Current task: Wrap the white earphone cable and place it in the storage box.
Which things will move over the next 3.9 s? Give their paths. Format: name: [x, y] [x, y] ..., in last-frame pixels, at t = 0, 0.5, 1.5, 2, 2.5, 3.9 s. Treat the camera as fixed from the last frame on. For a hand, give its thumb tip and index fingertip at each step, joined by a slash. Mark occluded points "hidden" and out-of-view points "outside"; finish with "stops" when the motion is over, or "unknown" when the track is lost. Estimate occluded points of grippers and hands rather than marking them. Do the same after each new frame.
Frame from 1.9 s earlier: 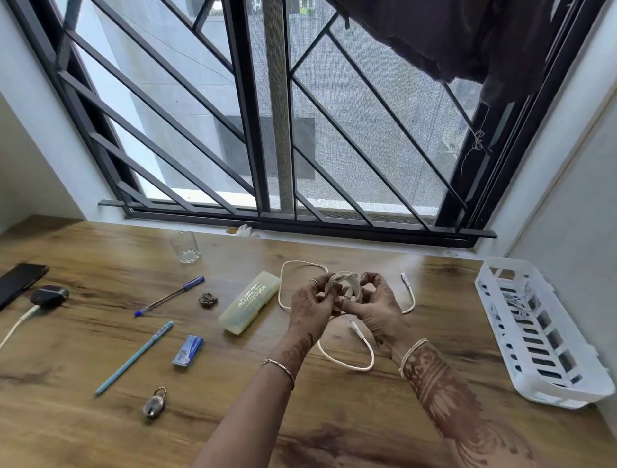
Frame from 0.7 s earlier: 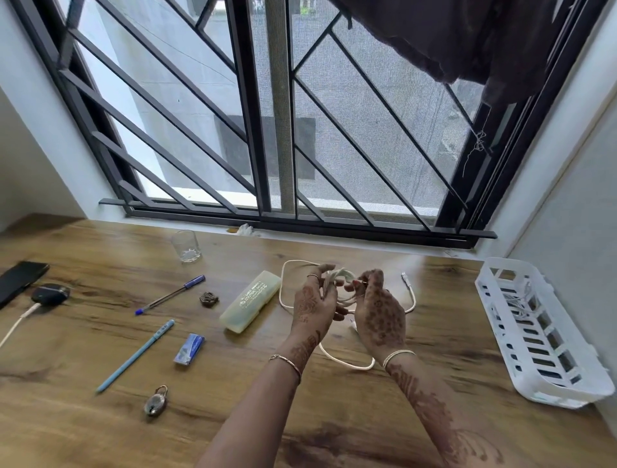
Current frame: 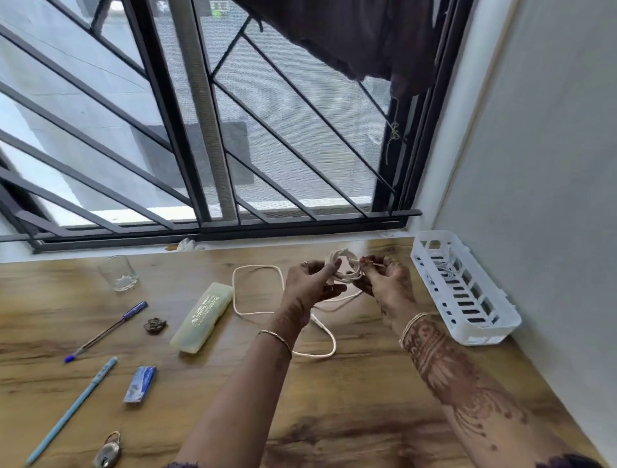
white cable: [345, 265] [461, 263] [483, 289] [472, 291] [459, 293] [459, 293]
white cable: [274, 311] [274, 311] [274, 311] [274, 311] [327, 301] [312, 339]
left hand: [340, 262]/[339, 270] [431, 261]/[431, 270] [421, 285]/[428, 284] [409, 284]/[414, 283] [318, 290]/[320, 290] [300, 257]/[304, 247]
right hand: [361, 260]/[364, 259] [463, 260]/[461, 256] [458, 280]/[455, 279] unknown

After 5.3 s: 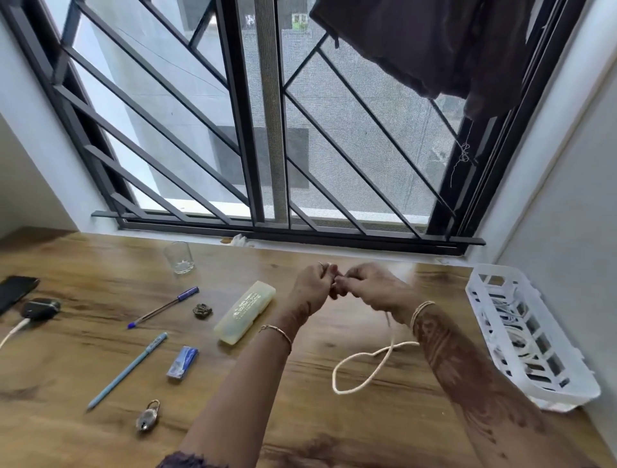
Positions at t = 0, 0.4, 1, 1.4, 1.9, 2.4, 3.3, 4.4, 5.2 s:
white cable: [384, 349] [383, 330] [363, 316] [377, 308] [384, 328] [333, 268] [331, 294] [317, 288] [326, 295]
left hand: [332, 263]/[341, 280] [326, 248]/[344, 265] [330, 250]/[339, 273] [326, 234]/[345, 260] [324, 247]/[333, 258] [308, 238]/[328, 259] [329, 259]/[338, 295] [300, 264]/[301, 281] [317, 276]/[313, 295]
right hand: [338, 273]/[343, 290] [343, 260]/[343, 274] [332, 270]/[336, 284] [344, 241]/[349, 252] [333, 283]/[333, 296] [334, 255]/[339, 275] [331, 277]/[337, 288] [326, 298]/[320, 304] [339, 292]/[338, 288]

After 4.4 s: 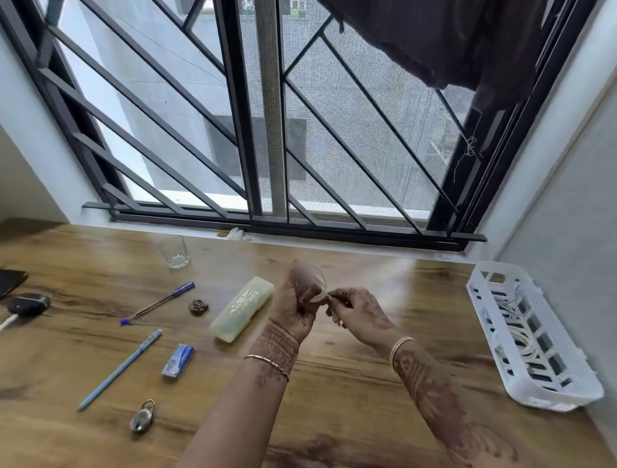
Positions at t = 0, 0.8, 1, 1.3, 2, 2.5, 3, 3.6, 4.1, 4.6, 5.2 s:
white cable: [317, 286] [327, 293] [331, 298] [336, 298] [328, 295] [329, 303] [317, 311] [336, 307] [337, 311] [342, 310] [341, 299]
left hand: [300, 261]/[302, 278] [317, 273]/[313, 293] [324, 274]/[323, 293] [334, 275]/[330, 296] [322, 276]/[323, 295] [332, 284]/[311, 259] [316, 298]/[315, 301] [325, 289]/[329, 295] [331, 294]/[331, 293] [346, 300]/[336, 311] [339, 291]/[339, 303]
right hand: [327, 296]/[320, 302] [339, 290]/[339, 286] [339, 293]/[344, 285] [341, 297]/[349, 291] [323, 317]/[330, 302] [336, 293]/[338, 300] [361, 295]/[362, 300] [342, 309]/[338, 313] [339, 301]/[334, 309] [346, 301]/[346, 301] [330, 311]/[347, 300]

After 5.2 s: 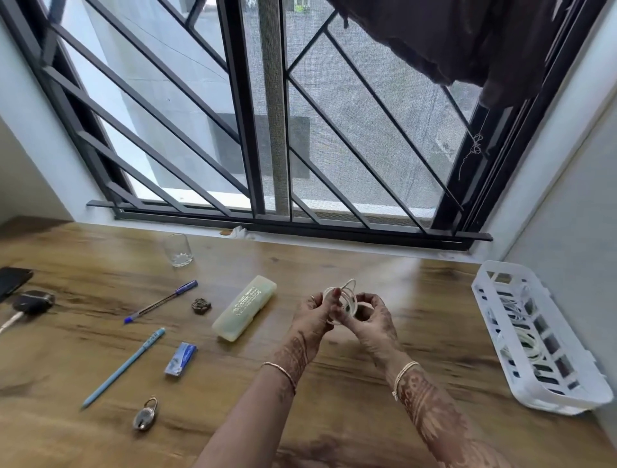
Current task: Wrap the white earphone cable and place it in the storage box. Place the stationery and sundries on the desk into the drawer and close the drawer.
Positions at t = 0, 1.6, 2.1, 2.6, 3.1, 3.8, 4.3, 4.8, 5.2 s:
white cable: [344, 299] [321, 297] [396, 306] [552, 334] [535, 339] [531, 332] hidden hidden hidden
left hand: [342, 291]/[342, 303] [314, 285]/[318, 288] [385, 289]/[391, 284] [541, 323]/[535, 311] [528, 334]/[521, 328] [493, 332]/[490, 318] [316, 339]/[319, 320] outside/[210, 454] outside
right hand: [333, 311]/[350, 300] [352, 304]/[349, 302] [416, 309]/[412, 301] [576, 328]/[578, 327] [554, 349]/[544, 344] [522, 330]/[516, 314] [332, 340]/[335, 317] outside/[231, 454] outside

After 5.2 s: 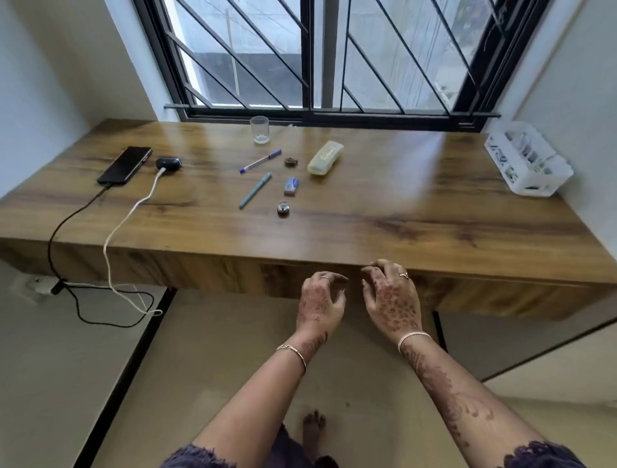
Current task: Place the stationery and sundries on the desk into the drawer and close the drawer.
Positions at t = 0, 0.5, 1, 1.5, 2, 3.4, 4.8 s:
wooden drawer: [429, 292] [429, 292] [416, 293] [420, 318] [427, 337] [439, 362] [439, 362]
light blue pencil: [255, 191] [255, 191] [255, 191] [255, 191] [255, 191] [260, 191] [310, 341]
blue and white eraser: [291, 185] [291, 185] [291, 185] [291, 185] [291, 185] [290, 184] [345, 330]
left hand: [343, 295]/[348, 285] [340, 291]/[322, 292] [346, 284]/[341, 280] [363, 310]/[355, 311] [354, 332]/[342, 352] [255, 185]/[248, 176] [306, 336]/[303, 327]
right hand: [367, 288]/[368, 279] [394, 292]/[374, 294] [386, 300]/[381, 293] [419, 348]/[400, 350] [384, 336]/[384, 345] [280, 188]/[296, 179] [337, 336]/[351, 317]

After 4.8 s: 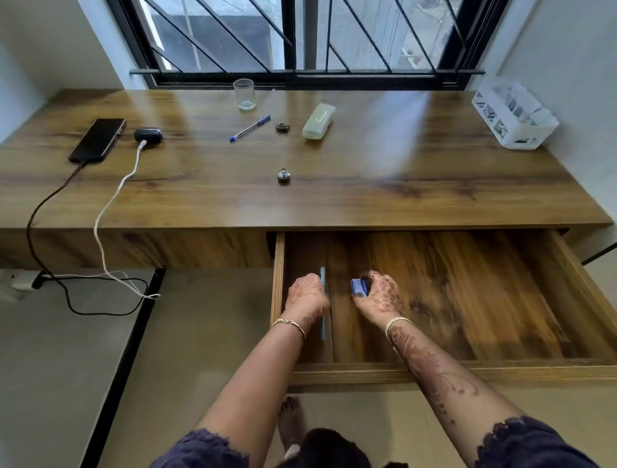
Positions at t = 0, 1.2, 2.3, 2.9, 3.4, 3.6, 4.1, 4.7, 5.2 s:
blue-capped ballpoint pen: [250, 128] [250, 128] [256, 128] [272, 142] [311, 209] [328, 255] [327, 274] [328, 293] [328, 293]
small metal padlock: [283, 176] [283, 176] [280, 169] [284, 168] [339, 208] [378, 244] [390, 289] [389, 295] hidden
left hand: [322, 296]/[317, 289] [315, 238]/[309, 240] [246, 130]/[250, 127] [268, 143]/[272, 132] [319, 213]/[312, 201] [339, 265]/[333, 257] [339, 293]/[336, 289] [347, 244]/[339, 244] [288, 127]/[286, 123]
right hand: [351, 293]/[362, 275] [345, 239]/[354, 221] [272, 178]/[284, 171] [279, 175]/[289, 170] [334, 217]/[343, 208] [372, 253]/[378, 244] [383, 287]/[388, 285] [383, 255]/[400, 241] [325, 149]/[343, 130]

